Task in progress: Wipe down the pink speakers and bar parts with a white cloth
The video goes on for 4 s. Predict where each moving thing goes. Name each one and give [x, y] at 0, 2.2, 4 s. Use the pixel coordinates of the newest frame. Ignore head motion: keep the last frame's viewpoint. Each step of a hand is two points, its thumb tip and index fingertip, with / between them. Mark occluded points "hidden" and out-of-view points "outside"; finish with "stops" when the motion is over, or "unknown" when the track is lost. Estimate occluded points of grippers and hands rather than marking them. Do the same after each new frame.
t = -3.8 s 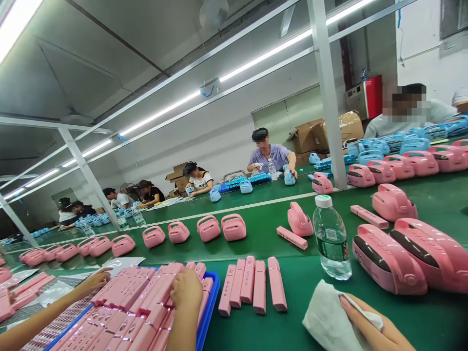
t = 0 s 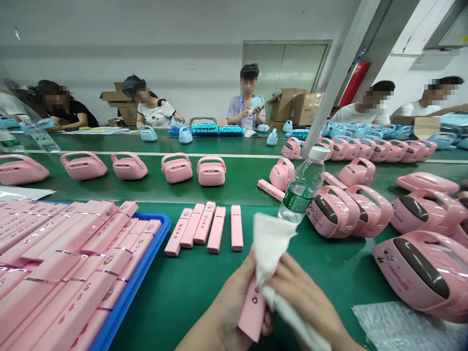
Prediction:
white cloth: [272, 255] [294, 258] [242, 321]
pink bar part: [254, 304] [244, 226] [244, 226]
pink speaker with handle: [211, 172] [251, 177] [206, 331]
left hand: [259, 245]/[277, 279] [225, 159]/[229, 164] [224, 285]/[217, 291]
right hand: [291, 270]/[281, 243] [308, 249]/[294, 246] outside

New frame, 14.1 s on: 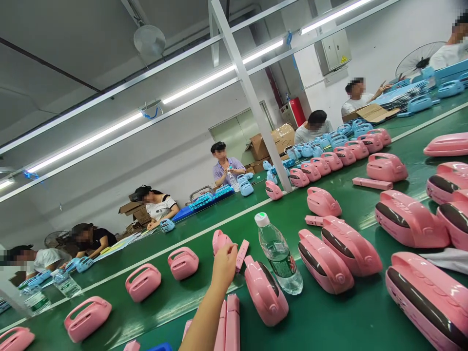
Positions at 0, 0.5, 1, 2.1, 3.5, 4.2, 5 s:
white cloth: hidden outside outside hidden hidden [296, 198] [257, 216]
pink speaker with handle: [265, 291] [258, 292] outside outside outside outside outside
clear water bottle with green label: [279, 255] [279, 255] [279, 255] [279, 255] hidden [258, 239] [259, 263]
left hand: [241, 250]/[241, 249] [250, 287]/[245, 264] outside/[246, 350] outside outside outside outside

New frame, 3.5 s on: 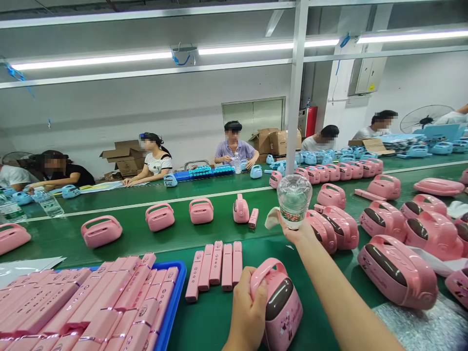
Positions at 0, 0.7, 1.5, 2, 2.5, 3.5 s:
white cloth: hidden [338, 174] [314, 175] [266, 285] [272, 275] [324, 294]
pink speaker with handle: [277, 304] [277, 305] [274, 304] [254, 300] [261, 306] [273, 317]
clear water bottle with green label: hidden [286, 200] [282, 216] stops
left hand: [263, 279]/[268, 282] [264, 277]/[268, 281] [267, 273]/[272, 273] [249, 264]/[259, 270] [246, 260]/[255, 261] [223, 263]/[245, 281]

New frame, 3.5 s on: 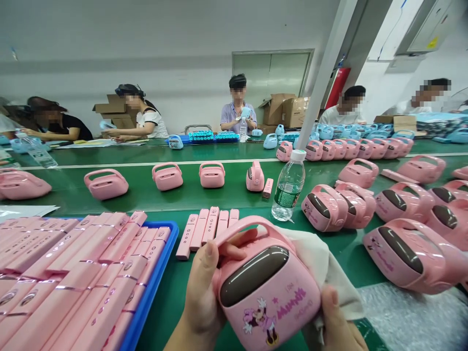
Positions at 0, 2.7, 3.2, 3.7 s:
white cloth: [328, 273] hidden [216, 158] [220, 171]
pink speaker with handle: [212, 175] [212, 175] [219, 177] [221, 200]
left hand: [213, 234]/[240, 257] [260, 252]/[260, 251] unknown

